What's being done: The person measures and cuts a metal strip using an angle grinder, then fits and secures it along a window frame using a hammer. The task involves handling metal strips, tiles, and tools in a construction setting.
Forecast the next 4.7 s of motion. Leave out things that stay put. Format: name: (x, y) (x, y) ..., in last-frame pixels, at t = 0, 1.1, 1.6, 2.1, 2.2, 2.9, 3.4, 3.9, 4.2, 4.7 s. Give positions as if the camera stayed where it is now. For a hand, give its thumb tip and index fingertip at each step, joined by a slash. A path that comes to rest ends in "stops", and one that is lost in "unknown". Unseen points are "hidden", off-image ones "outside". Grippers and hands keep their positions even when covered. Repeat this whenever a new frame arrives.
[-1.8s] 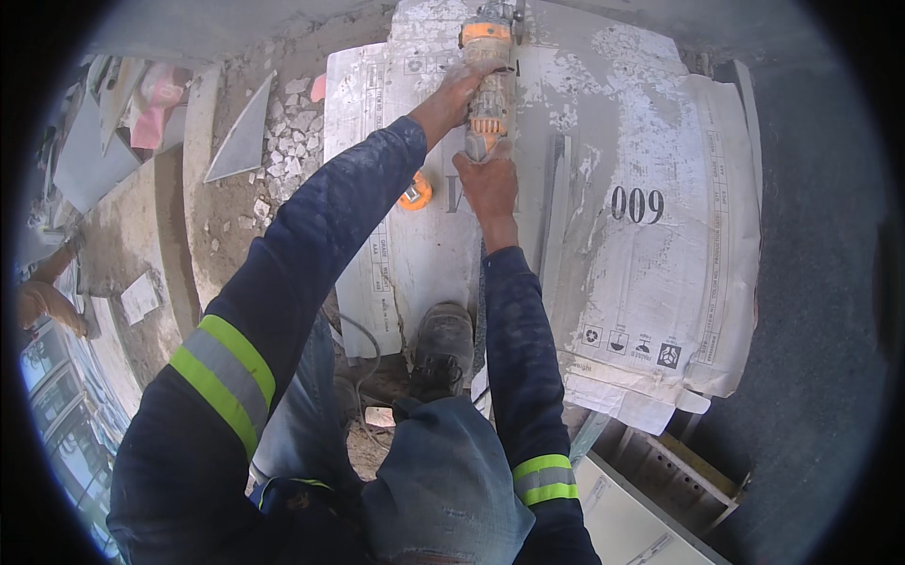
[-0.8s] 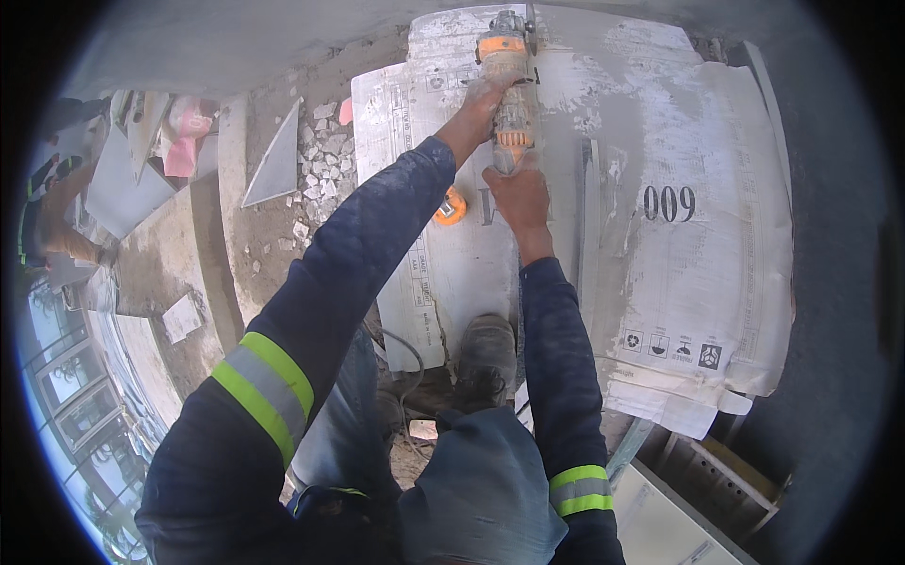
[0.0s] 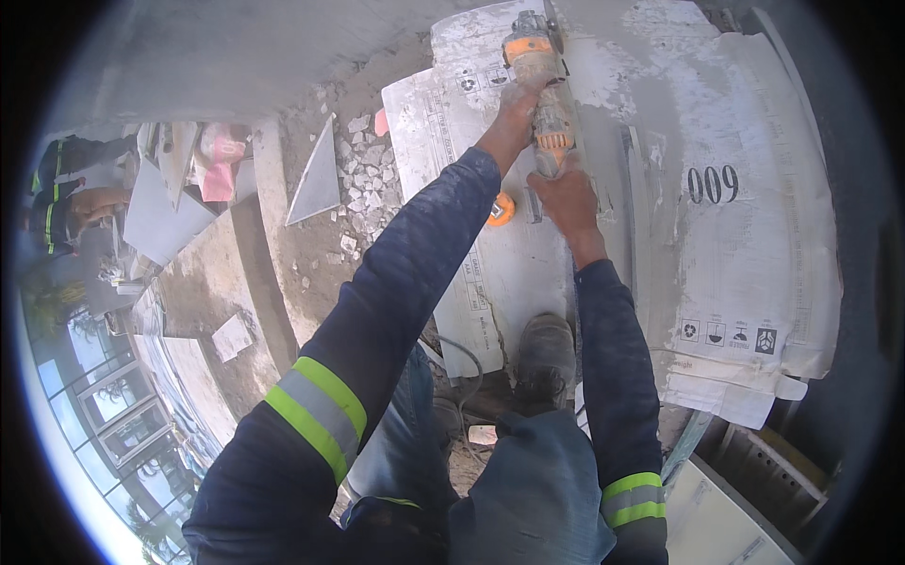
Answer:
orange and grey angle grinder: (546, 96) (546, 97) (546, 100) (537, 101) (543, 102) (545, 99) (542, 100) (543, 107) (546, 113) (554, 117)
left hand: (548, 75)/(554, 79) (557, 116)/(556, 74) (554, 116)/(549, 76) (547, 111)/(542, 81) (553, 112)/(550, 82) (546, 72)/(552, 78) (541, 74)/(548, 77) (551, 90)/(552, 88) (548, 88)/(554, 92) (563, 129)/(573, 104)
right hand: (532, 173)/(562, 165) (530, 174)/(561, 161) (527, 180)/(559, 165) (525, 183)/(556, 168) (530, 183)/(561, 167) (534, 179)/(563, 163) (530, 178)/(561, 163) (528, 188)/(561, 173) (529, 192)/(562, 177) (538, 199)/(569, 187)

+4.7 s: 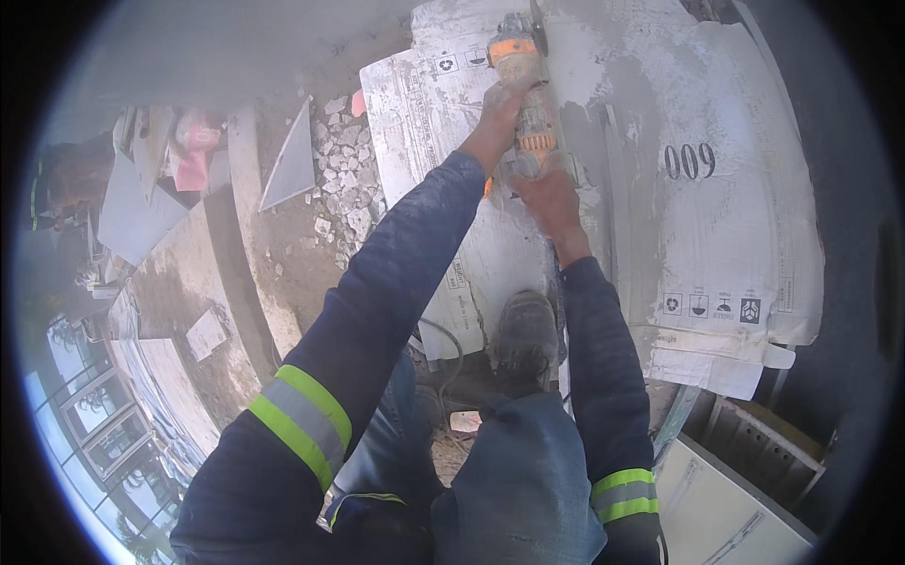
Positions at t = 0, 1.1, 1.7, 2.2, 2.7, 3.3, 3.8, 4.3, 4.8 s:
orange and grey angle grinder: (527, 96) (525, 96) (528, 103) (525, 108) (528, 115) (533, 125) (530, 132) (531, 140) (530, 146)
left hand: (537, 107)/(546, 84) (530, 108)/(535, 75) (536, 107)/(539, 88) (533, 117)/(540, 92) (535, 110)/(539, 102) (538, 118)/(541, 110) (540, 120)/(543, 118) (546, 137)/(547, 128) (542, 131)/(541, 129)
right hand: (513, 176)/(543, 165) (511, 177)/(541, 165) (513, 185)/(541, 169) (512, 192)/(541, 177) (511, 201)/(540, 186) (514, 209)/(544, 192) (511, 218)/(542, 205) (512, 226)/(544, 211) (518, 231)/(545, 212)

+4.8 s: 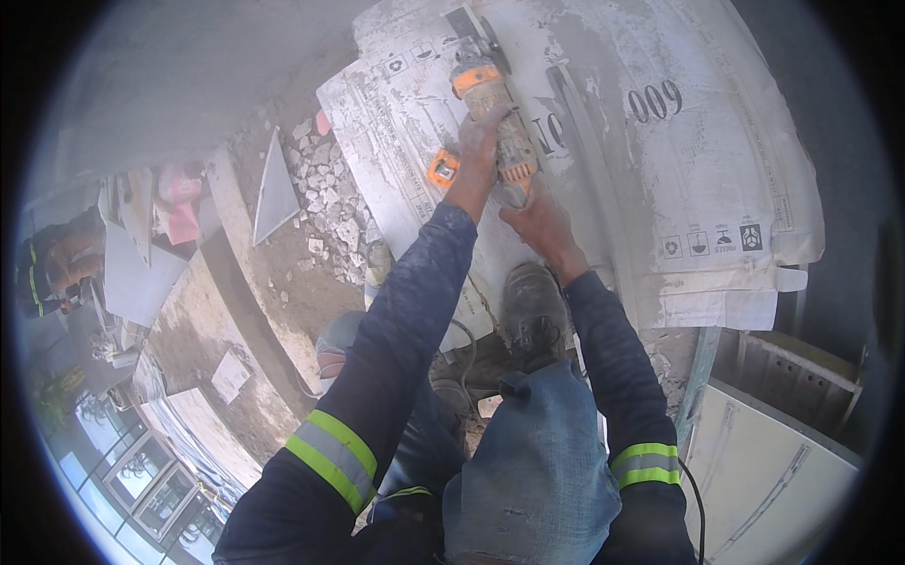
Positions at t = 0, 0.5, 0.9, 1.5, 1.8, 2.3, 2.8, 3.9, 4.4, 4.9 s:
orange and grey angle grinder: (498, 123) (502, 129) (505, 135) (508, 144) (510, 150) (510, 158) (496, 109) (490, 96) (497, 112) (511, 152)
left hand: (506, 106)/(506, 105) (511, 113)/(509, 112) (516, 119)/(510, 117) (519, 128)/(514, 125) (521, 135)/(517, 131) (519, 144)/(519, 140) (502, 100)/(502, 93) (495, 99)/(493, 81) (502, 102)/(503, 97) (521, 134)/(518, 130)
right hand: (504, 208)/(528, 184) (506, 215)/(532, 195) (510, 221)/(534, 196) (511, 228)/(537, 206) (513, 233)/(539, 211) (511, 243)/(539, 220) (498, 192)/(524, 174) (490, 181)/(516, 161) (498, 198)/(524, 182) (513, 236)/(539, 216)

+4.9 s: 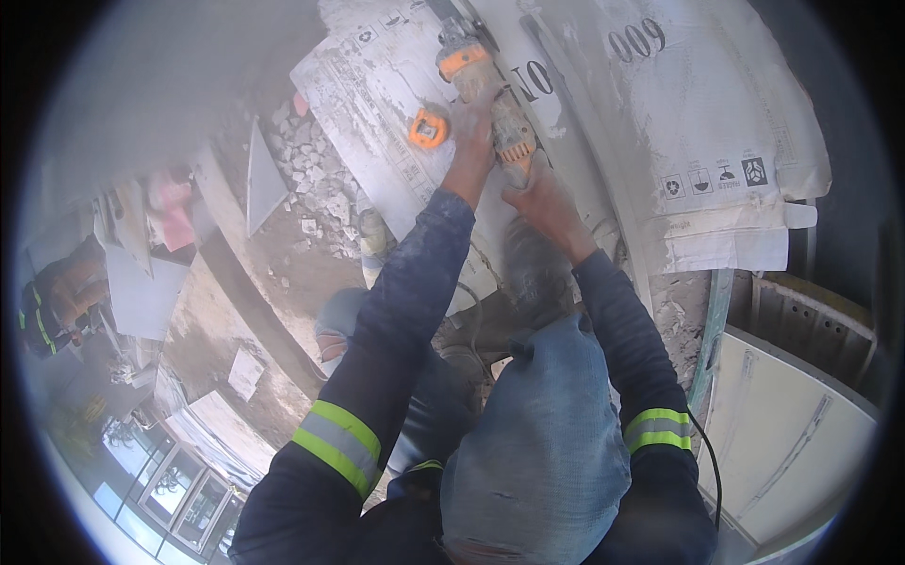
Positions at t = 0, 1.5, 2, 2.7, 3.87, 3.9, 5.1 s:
orange and grey angle grinder: (492, 105) (493, 106) (496, 111) (497, 111) (505, 127) (504, 126) (511, 133)
left hand: (499, 85)/(497, 82) (499, 88)/(499, 86) (500, 90)/(500, 88) (501, 92)/(503, 89) (506, 110)/(506, 107) (506, 109)/(506, 106) (516, 118)/(512, 113)
right hand: (505, 190)/(531, 167) (507, 191)/(530, 168) (510, 195)/(534, 169) (506, 195)/(533, 170) (519, 210)/(541, 188) (518, 211)/(541, 188) (520, 217)/(545, 200)

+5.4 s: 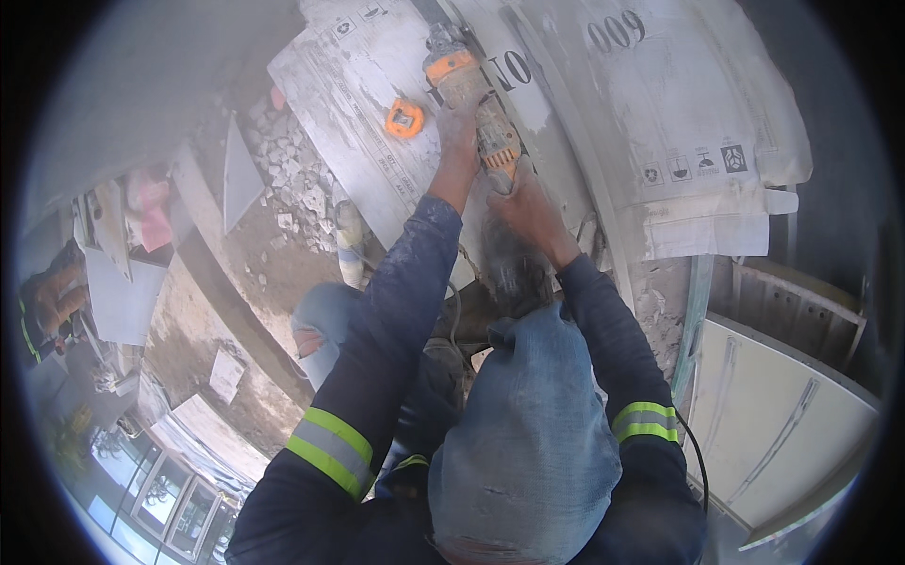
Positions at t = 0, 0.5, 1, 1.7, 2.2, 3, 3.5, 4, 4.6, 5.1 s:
orange and grey angle grinder: (477, 110) (486, 123) (495, 136) (476, 109) (503, 157) (498, 136) (510, 171) (517, 190) (466, 92) (494, 144)
left hand: (482, 92)/(481, 89) (487, 105)/(488, 102) (498, 121)/(497, 115) (478, 91)/(482, 90) (511, 142)/(506, 135) (496, 119)/(500, 114) (514, 152)/(515, 146) (516, 172)/(517, 163) (461, 67)/(467, 68) (492, 123)/(493, 120)
right hand: (491, 192)/(516, 174) (496, 204)/(522, 188) (505, 218)/(529, 201) (490, 194)/(516, 174) (517, 239)/(538, 219) (508, 222)/(531, 203) (516, 251)/(541, 230) (523, 268)/(546, 246) (482, 177)/(504, 160) (504, 227)/(527, 206)

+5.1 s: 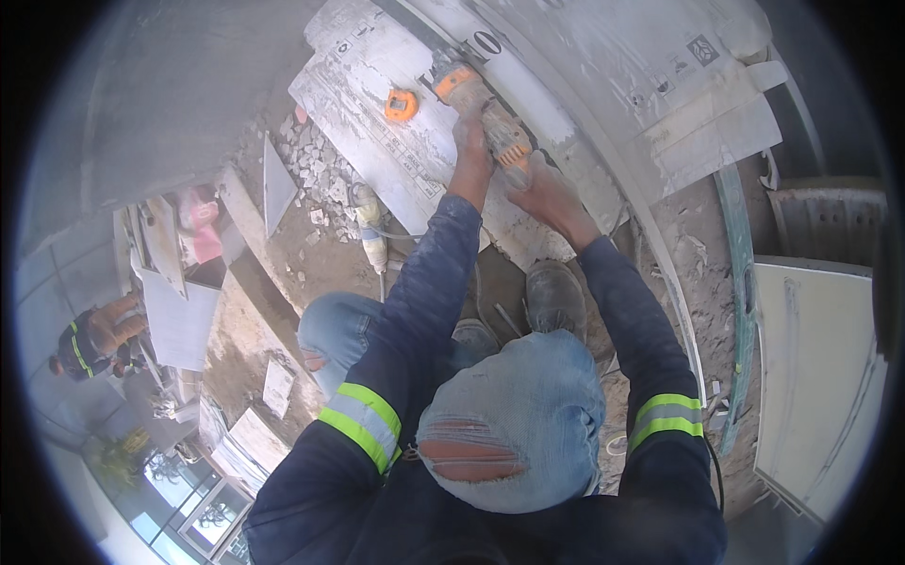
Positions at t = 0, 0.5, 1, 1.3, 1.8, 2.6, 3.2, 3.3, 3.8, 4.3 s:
orange and grey angle grinder: (486, 116) (498, 131) (512, 150) (523, 168) (538, 187) (557, 219) (533, 177) (513, 150) (489, 117) (535, 173)
left hand: (480, 98)/(486, 99) (489, 111)/(498, 113) (504, 133)/(512, 134) (516, 151)/(521, 148) (536, 170)/(539, 169) (559, 208)/(552, 199) (525, 161)/(528, 157) (504, 132)/(510, 130) (480, 98)/(488, 98) (531, 154)/(534, 149)
right hand: (512, 190)/(532, 169) (525, 208)/(545, 185) (538, 227)/(558, 207) (549, 243)/(568, 222) (561, 260)/(579, 242) (577, 293)/(596, 271) (556, 254)/(577, 234) (540, 226)/(560, 206) (516, 193)/(539, 171) (556, 249)/(576, 229)

